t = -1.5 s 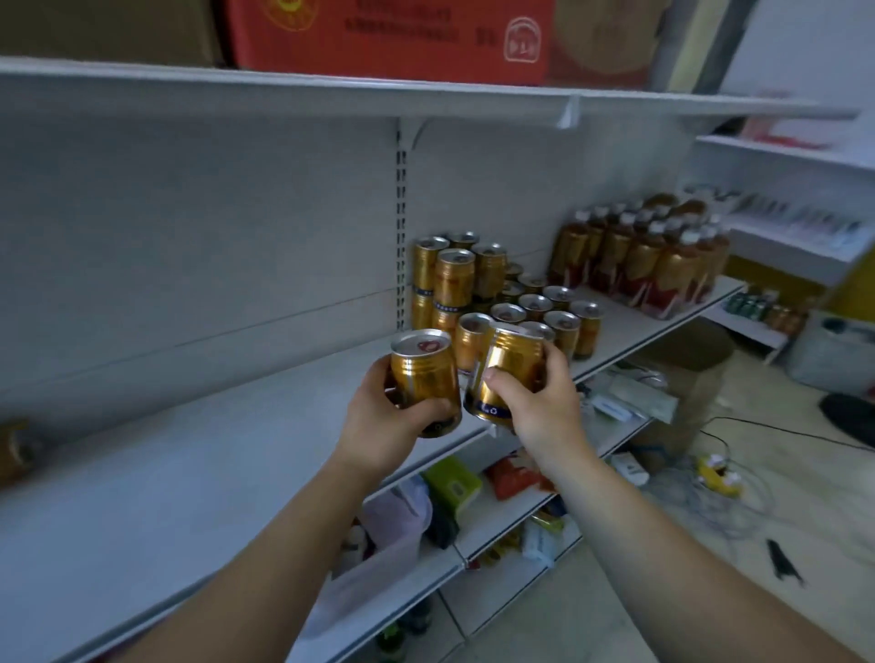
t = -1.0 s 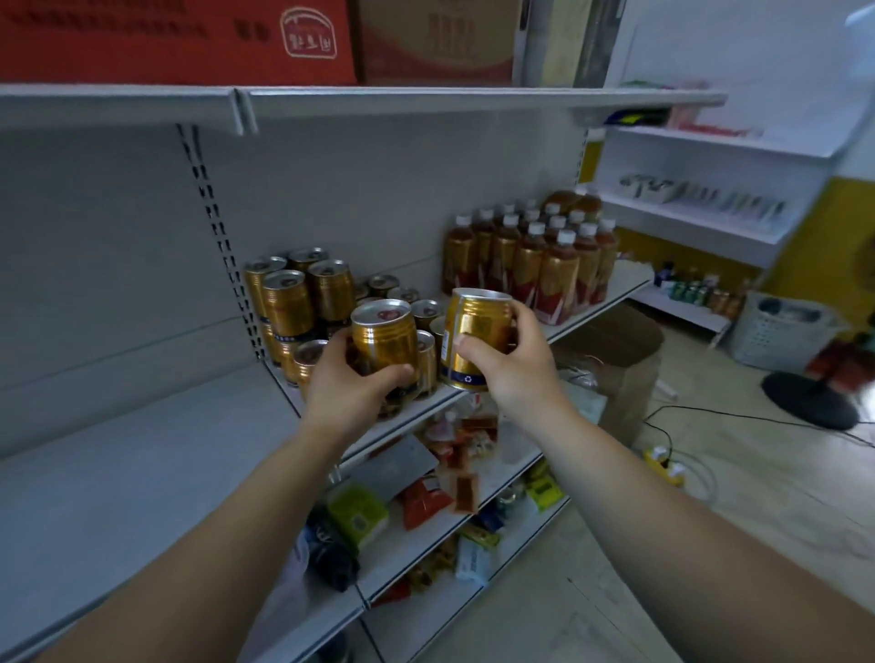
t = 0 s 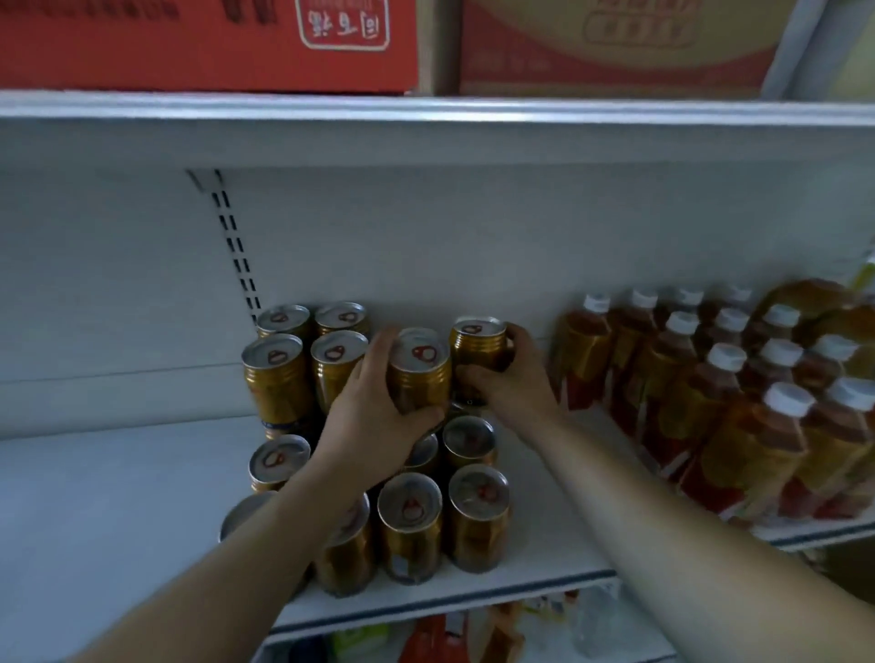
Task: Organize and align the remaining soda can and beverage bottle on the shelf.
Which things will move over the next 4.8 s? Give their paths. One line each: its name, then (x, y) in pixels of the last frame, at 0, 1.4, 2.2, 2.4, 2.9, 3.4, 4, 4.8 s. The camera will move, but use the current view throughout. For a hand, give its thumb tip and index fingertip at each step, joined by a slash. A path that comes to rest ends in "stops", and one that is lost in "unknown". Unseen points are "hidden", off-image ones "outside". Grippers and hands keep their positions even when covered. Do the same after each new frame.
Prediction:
gold soda can: (418, 372) (403, 338) (404, 337) (405, 336) (396, 323) stops
gold soda can: (477, 358) (448, 332) (449, 332) (449, 332) (447, 331) (452, 318) stops
left hand: (442, 408)/(394, 316) (411, 358)/(389, 298) (409, 342)/(390, 291) (414, 342)/(392, 292) (395, 341)/(361, 299) (244, 371)/(203, 328) outside outside
right hand: (456, 372)/(486, 329) (435, 353)/(455, 308) (439, 362)/(461, 304) (439, 361)/(464, 301) (430, 352)/(458, 304) (265, 315)/(291, 260) outside outside

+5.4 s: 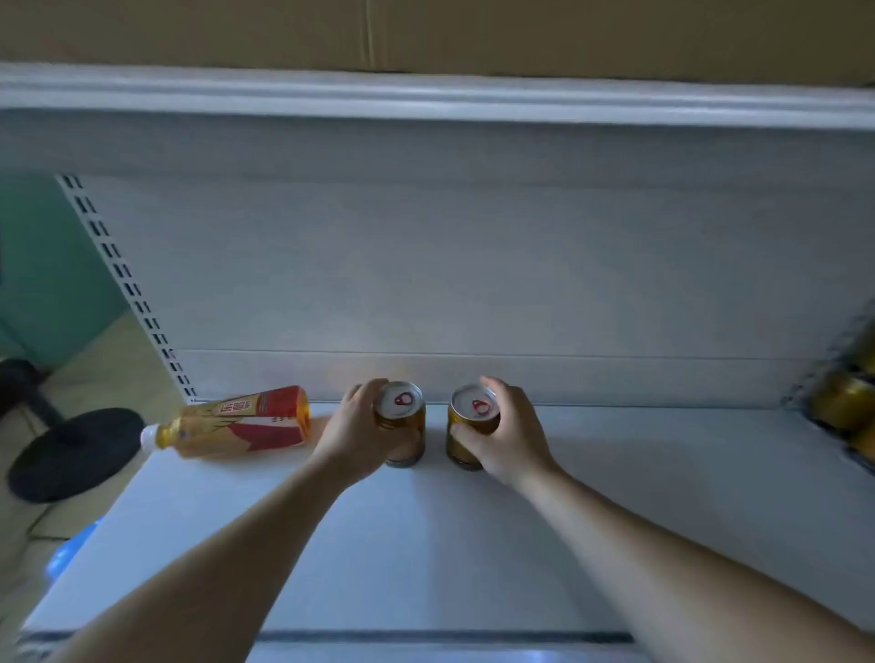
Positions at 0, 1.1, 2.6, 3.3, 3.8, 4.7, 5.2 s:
gold soda can: (399, 422) outside outside outside stops
gold soda can: (472, 425) outside outside outside outside stops
left hand: (413, 430)/(392, 380) outside outside outside outside outside/(481, 592) (314, 562)/(245, 530)
right hand: (454, 428)/(480, 376) outside outside outside outside (554, 515)/(525, 420) (306, 457)/(306, 404)

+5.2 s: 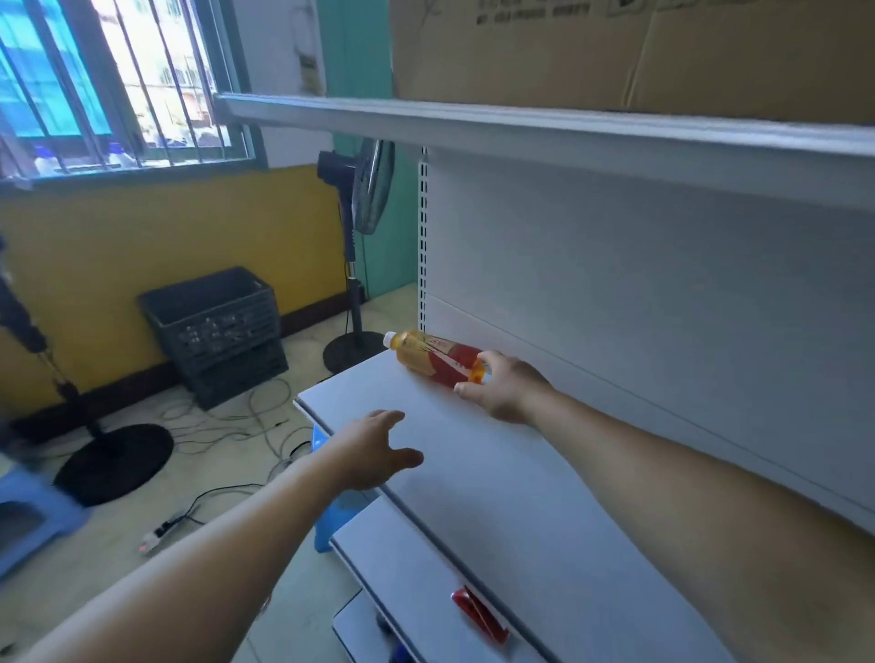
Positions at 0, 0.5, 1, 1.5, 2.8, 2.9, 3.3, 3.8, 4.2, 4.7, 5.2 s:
iced tea bottle with red and gold label: (437, 358) (432, 358) (494, 396) (729, 660) hidden hidden hidden hidden hidden hidden hidden
left hand: (424, 451)/(401, 408) (399, 421)/(392, 386) (449, 439)/(455, 409) outside unknown
right hand: (455, 383)/(476, 356) (424, 371)/(445, 336) (458, 401)/(496, 386) (661, 655)/(750, 652) unknown

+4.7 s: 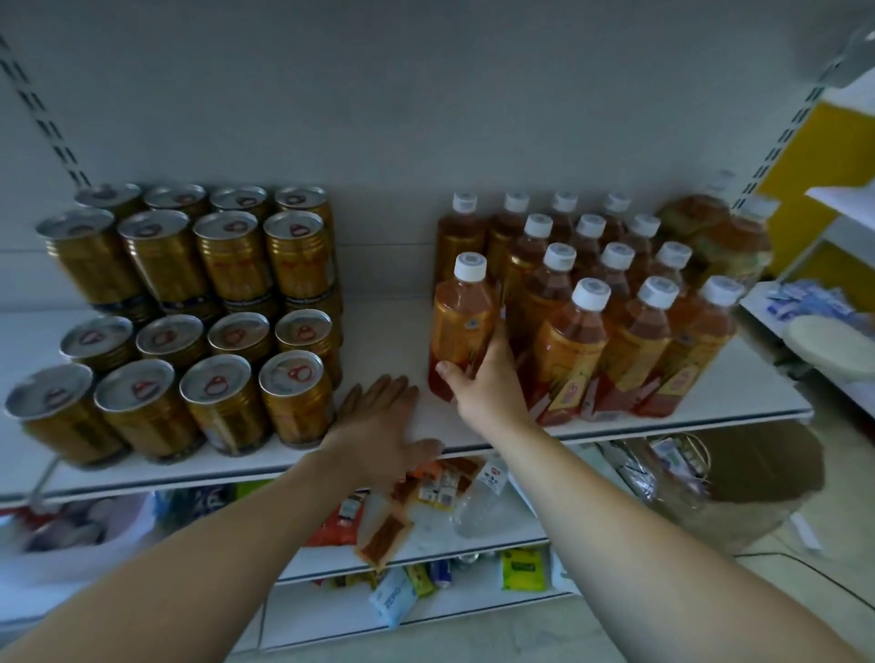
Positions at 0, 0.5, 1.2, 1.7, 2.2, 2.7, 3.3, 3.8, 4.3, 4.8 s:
iced tea bottle with red and gold label: (462, 328) (465, 330) (478, 322) (482, 323) (480, 313) (478, 293) (476, 282) (482, 286) stops
left hand: (442, 439)/(417, 375) (469, 384)/(450, 324) (490, 369)/(454, 319) (494, 371)/(452, 318) (492, 360)/(447, 311) (485, 349)/(446, 299) (479, 336)/(442, 293) (497, 382)/(467, 326) (581, 412)/(513, 341) (482, 410)/(448, 342)
right hand: (437, 359)/(491, 309) (453, 436)/(471, 400) (584, 448)/(606, 430) (615, 327)/(666, 277) (560, 303)/(582, 278) (564, 304)/(586, 275) (565, 301)/(586, 274) (566, 303)/(582, 275) (563, 310)/(583, 269) (559, 309)/(580, 269)

